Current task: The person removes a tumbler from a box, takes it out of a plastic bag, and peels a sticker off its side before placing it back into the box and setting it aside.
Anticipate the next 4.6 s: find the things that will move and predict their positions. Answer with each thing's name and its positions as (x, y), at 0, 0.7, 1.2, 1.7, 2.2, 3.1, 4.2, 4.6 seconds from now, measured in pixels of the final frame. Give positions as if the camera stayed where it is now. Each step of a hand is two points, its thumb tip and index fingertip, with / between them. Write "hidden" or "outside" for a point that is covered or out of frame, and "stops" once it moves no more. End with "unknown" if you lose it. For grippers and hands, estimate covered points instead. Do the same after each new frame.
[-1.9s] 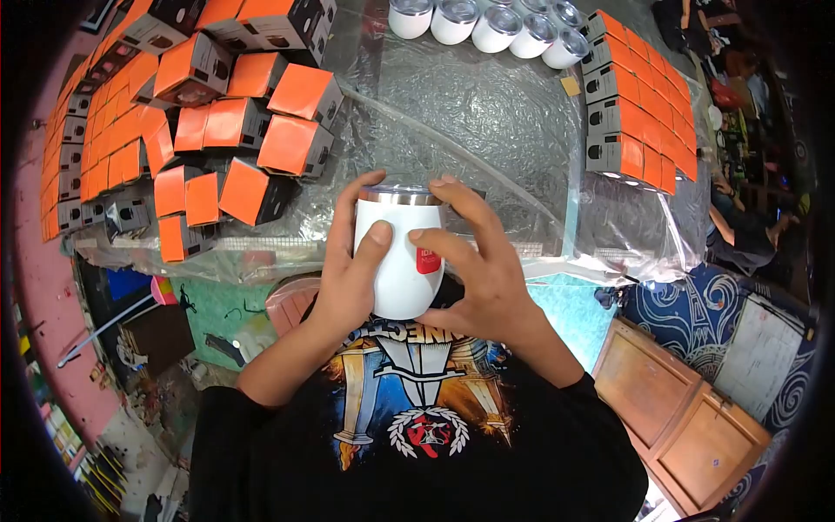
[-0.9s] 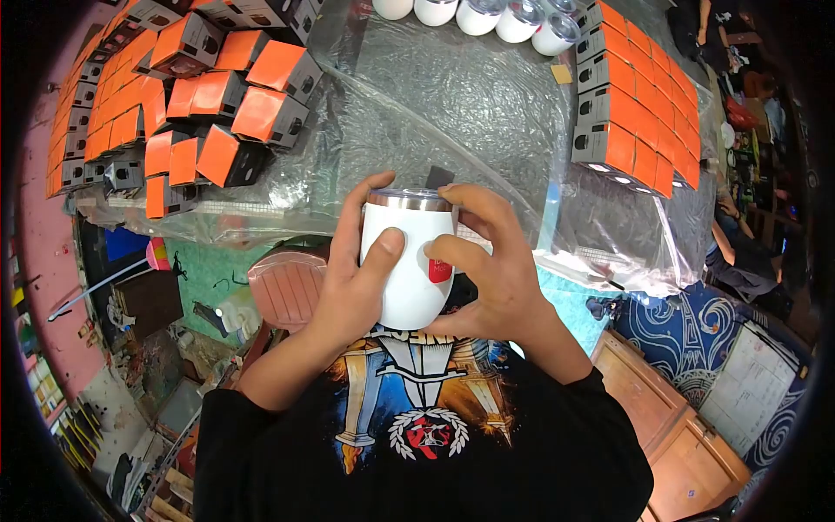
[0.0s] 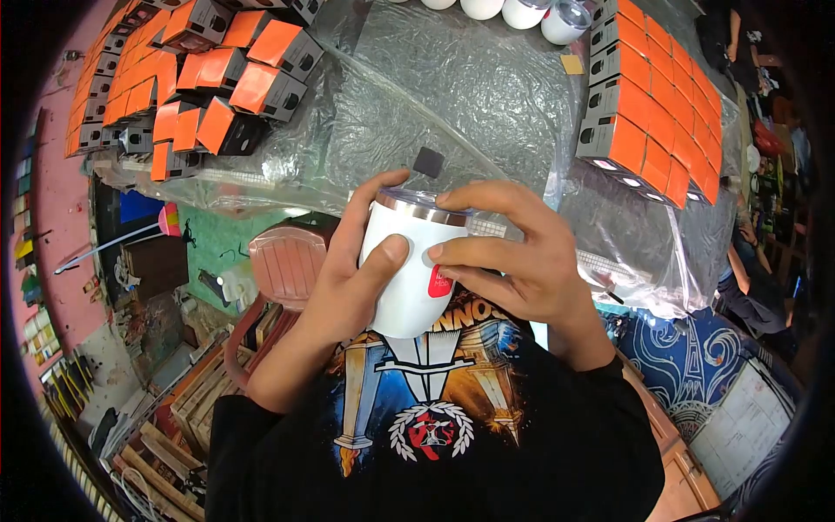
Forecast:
white tumbler with red logo: (411, 261) (412, 244) (409, 233) (410, 219) (379, 217) (413, 245) (315, 283) (297, 282)
left hand: (406, 237)/(401, 172) (411, 217)/(407, 158) (400, 183)/(405, 156) (398, 156)/(412, 146) (353, 161)/(387, 155) (398, 192)/(424, 190) (265, 272)/(297, 231) (256, 284)/(282, 244)
right hand: (451, 272)/(442, 250) (463, 255)/(449, 230) (455, 248)/(440, 221) (456, 239)/(447, 211) (411, 227)/(414, 204) (455, 261)/(475, 249) (269, 176)/(275, 158) (280, 173)/(286, 145)

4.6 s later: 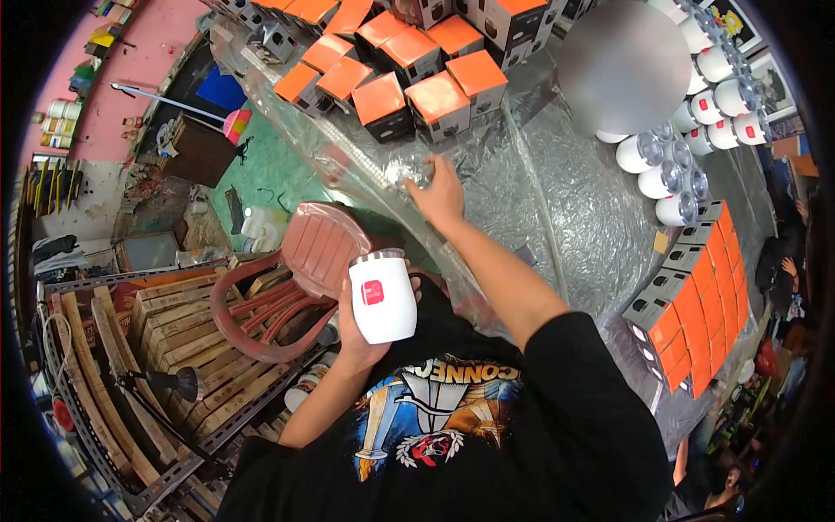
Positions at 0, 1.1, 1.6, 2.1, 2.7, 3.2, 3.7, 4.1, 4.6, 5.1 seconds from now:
white tumbler with red logo: (382, 296) (582, 264) stops
orange-topped cardboard box: (438, 106) (446, 114) (508, 235) (506, 264) (458, 233) (446, 226) (450, 236) (452, 231) (458, 229) (475, 230)
left hand: (346, 275)/(390, 256) (453, 135)/(438, 77) (496, 274)/(533, 213) (488, 288)/(515, 220) (452, 271)/(454, 192) (435, 267)/(447, 191) (425, 267)/(436, 203) (431, 254)/(440, 196) (435, 255)/(439, 201) (448, 255)/(450, 202)
right hand: (409, 186)/(429, 166) (561, 272)/(610, 263) (509, 261)/(552, 210) (518, 281)/(540, 229) (474, 233)/(482, 208) (462, 219)/(475, 195) (494, 215)/(497, 197) (473, 242)/(470, 226) (480, 250)/(473, 231) (488, 236)/(490, 206)

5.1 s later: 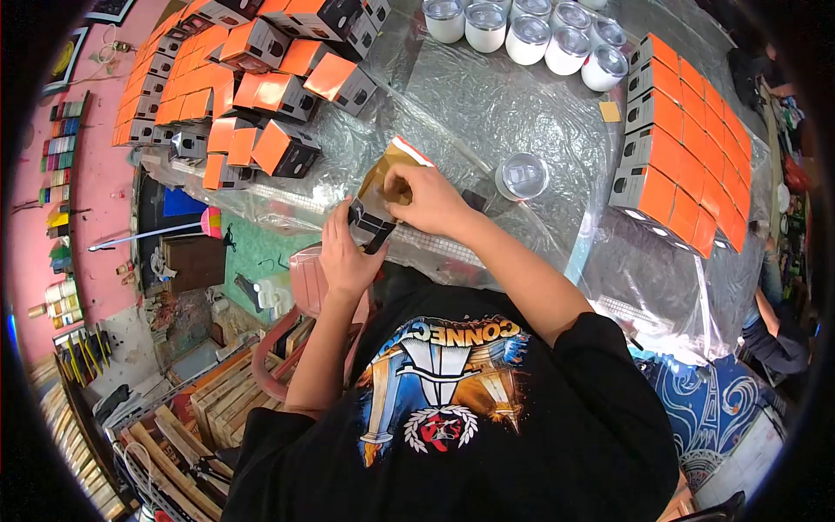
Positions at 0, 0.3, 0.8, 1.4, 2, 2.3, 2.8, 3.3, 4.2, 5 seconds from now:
orange-topped cardboard box: (380, 209) (400, 197) (407, 138) stops
translucent plastic bag: hidden hidden (474, 102) (481, 131) (455, 151) (457, 155) (450, 161) (421, 191) (430, 201) (395, 213)
left hand: (381, 241)/(348, 198) (393, 225)/(371, 180) (428, 163)/(380, 126) (381, 235)/(343, 189) (254, 495)/(354, 490) outside unknown
right hand: (393, 207)/(383, 180) (398, 195)/(397, 185) (524, 92)/(538, 62) (517, 144)/(541, 88) (501, 168)/(509, 101) (501, 176)/(510, 108) (496, 188)/(505, 118) (439, 261)/(443, 171) (420, 216)/(430, 176) (519, 193)/(511, 151)

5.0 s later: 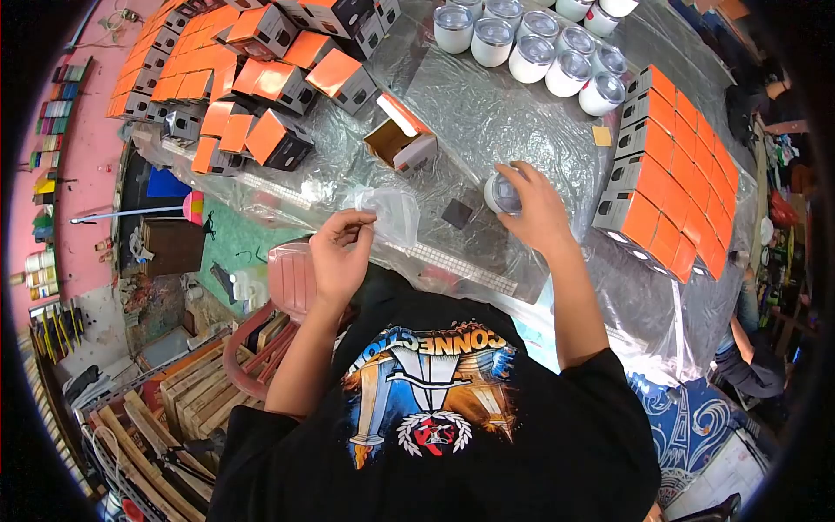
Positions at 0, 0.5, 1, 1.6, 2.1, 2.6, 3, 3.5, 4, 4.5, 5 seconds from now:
white tumbler with red logo: (505, 193) (452, 249) (458, 243) (448, 250) (401, 243) (384, 228) (386, 224) (393, 229) (398, 229) (396, 223) (377, 232)
translucent plastic bag: (385, 215) (374, 205) (373, 195) (387, 196) (364, 202) (353, 197) (357, 201) (371, 206) (385, 216) (385, 217) (380, 230)
left hand: (371, 225)/(368, 219) (374, 234)/(376, 213) (401, 259)/(421, 237) (418, 244)/(340, 196) (379, 232)/(372, 194) (343, 228)/(372, 201) (367, 220)/(381, 201) (365, 233)/(386, 204) (373, 227)/(389, 202) (413, 236)/(401, 212) (357, 224)/(393, 213)
right hand: (507, 207)/(504, 165) (476, 267)/(485, 210) (471, 275)/(498, 214) (461, 288)/(501, 230) (416, 279)/(451, 216) (397, 273)/(436, 211) (407, 277)/(431, 213) (423, 273)/(428, 231) (423, 273)/(427, 233) (435, 256)/(442, 222) (456, 232)/(455, 237)

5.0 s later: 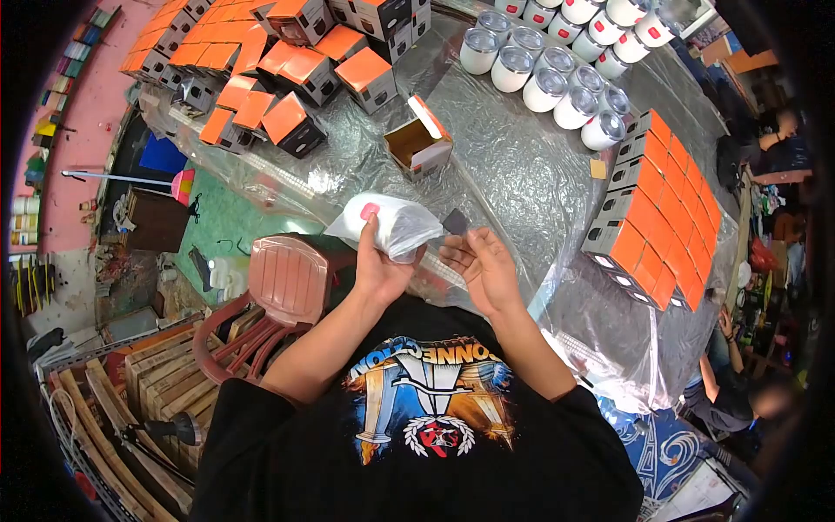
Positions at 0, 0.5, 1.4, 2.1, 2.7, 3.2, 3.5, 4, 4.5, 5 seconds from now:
white tumbler with red logo: (388, 224) (379, 222) (424, 230) (426, 205) (439, 155) (421, 139) (420, 140) (417, 136) (414, 134) (421, 127)
orange-topped cardboard box: (419, 144) (419, 144) (419, 144) (409, 133) (405, 134) (412, 139) (414, 144) (422, 136) (419, 144) (427, 139)
translucent plastic bag: (388, 224) (394, 224) (418, 230) (421, 201) (429, 150) (424, 140) (423, 142) (417, 136) (413, 133) (421, 126)
left hand: (368, 214)/(402, 211) (372, 215)/(386, 210) (430, 247)/(428, 232) (397, 140)/(379, 106) (401, 137)/(398, 128) (398, 133)/(400, 133) (397, 134)/(401, 131) (398, 138)/(403, 128) stops
right hand: (468, 231)/(465, 237) (442, 236)/(439, 230) (447, 250)/(468, 213) (468, 183)/(433, 165) (445, 155)/(479, 141) (405, 151)/(445, 116) (403, 162)/(434, 124) (404, 153)/(409, 116) (407, 153)/(417, 116) (405, 146)/(421, 110)

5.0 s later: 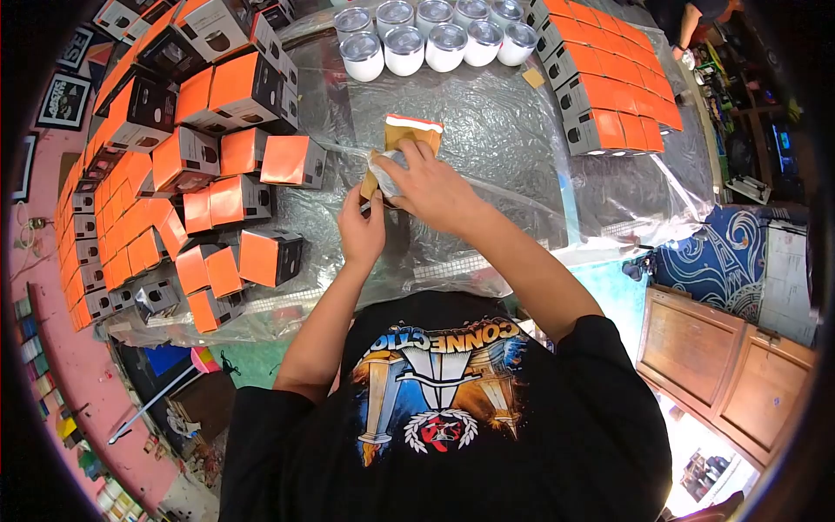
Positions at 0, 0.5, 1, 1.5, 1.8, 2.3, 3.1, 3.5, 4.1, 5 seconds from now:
white tumbler with red logo: (389, 174) (407, 185) (407, 185) (407, 185) hidden hidden hidden hidden hidden hidden
translucent plastic bag: (388, 172) (407, 185) (407, 185) (407, 185) hidden hidden hidden hidden hidden hidden
left hand: (378, 194)/(372, 183) (381, 199)/(378, 178) (408, 202)/(402, 180) (406, 188)/(399, 176) (400, 198)/(395, 183) (398, 209)/(381, 177) (383, 203)/(381, 205) (394, 212)/(387, 207) (386, 210)/(374, 198) (407, 220)/(382, 160)
right hand: (393, 203)/(381, 162) (408, 194)/(396, 175) (425, 185)/(419, 166) (429, 187)/(433, 163) (417, 196)/(418, 172) (417, 210)/(412, 196) (422, 210)/(418, 202) (408, 208)/(421, 199) (402, 208)/(411, 200) (427, 220)/(417, 206)

